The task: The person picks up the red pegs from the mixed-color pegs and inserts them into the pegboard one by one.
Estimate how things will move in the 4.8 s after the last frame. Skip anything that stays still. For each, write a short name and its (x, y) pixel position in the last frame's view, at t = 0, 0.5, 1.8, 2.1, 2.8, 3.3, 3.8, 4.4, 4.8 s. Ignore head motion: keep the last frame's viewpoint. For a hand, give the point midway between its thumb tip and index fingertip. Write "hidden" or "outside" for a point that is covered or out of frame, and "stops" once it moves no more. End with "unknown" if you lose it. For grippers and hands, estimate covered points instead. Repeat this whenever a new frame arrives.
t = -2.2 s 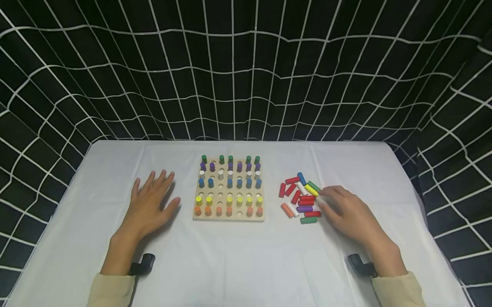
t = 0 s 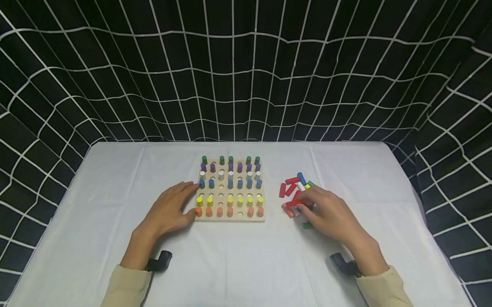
red peg: (293, 204) (271, 193) (217, 183) (210, 185) (201, 191) stops
right hand: (303, 201) (283, 189) (231, 179) (224, 182) (213, 188) (215, 188) (221, 187) (249, 190) (269, 188)

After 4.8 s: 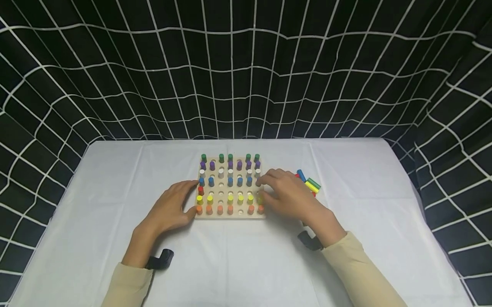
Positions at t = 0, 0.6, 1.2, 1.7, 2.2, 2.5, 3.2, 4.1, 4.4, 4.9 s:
right hand: (268, 186) (290, 184) (306, 191) (315, 193) (316, 192) (317, 192) (317, 192) (304, 185) stops

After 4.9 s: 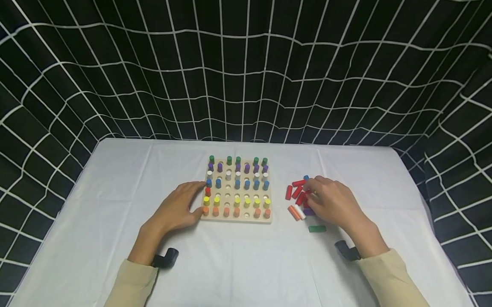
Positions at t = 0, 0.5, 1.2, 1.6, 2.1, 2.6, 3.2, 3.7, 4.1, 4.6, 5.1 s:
red peg: (305, 196) (293, 194) (261, 190) (249, 191) (235, 191) (225, 192) (216, 191) stops
right hand: (312, 191) (300, 188) (270, 185) (259, 188) (246, 186) (237, 188) (229, 186) (230, 186) (228, 186) (232, 188) (255, 189)

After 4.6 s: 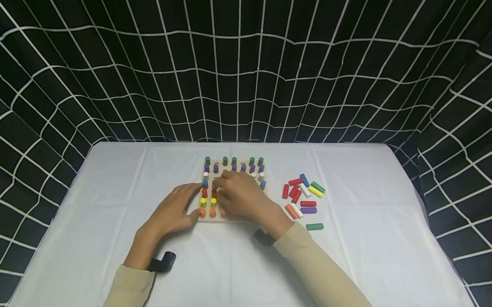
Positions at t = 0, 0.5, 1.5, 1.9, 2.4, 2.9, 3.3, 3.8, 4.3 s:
right hand: (229, 189) (251, 188) (301, 193) (315, 196) (317, 198) (317, 199) (314, 196) (312, 196) (308, 193)

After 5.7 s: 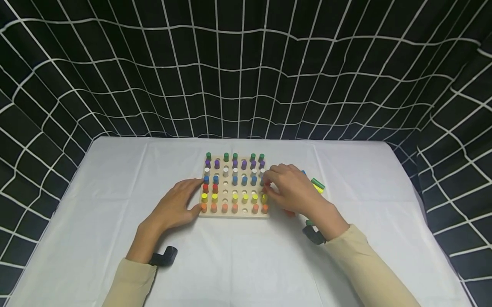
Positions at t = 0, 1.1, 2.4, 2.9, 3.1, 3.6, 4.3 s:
red peg: (267, 188) (234, 188) (224, 189) stops
right hand: (273, 184) (245, 185) (235, 185) (235, 185) (236, 186) (239, 184) (272, 179)

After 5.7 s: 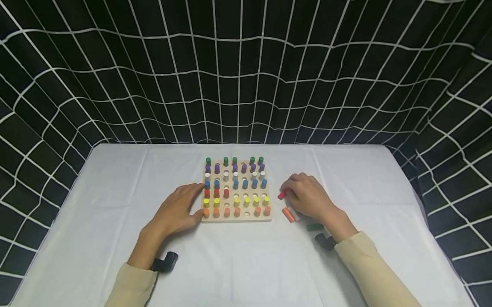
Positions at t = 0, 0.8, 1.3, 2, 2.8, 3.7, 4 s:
red peg: (283, 194) (281, 194) (285, 193) (286, 191) (271, 189) (253, 192) (246, 192)
right hand: (292, 188) (295, 191) (297, 188) (294, 186) (281, 184) (262, 188) (256, 187)

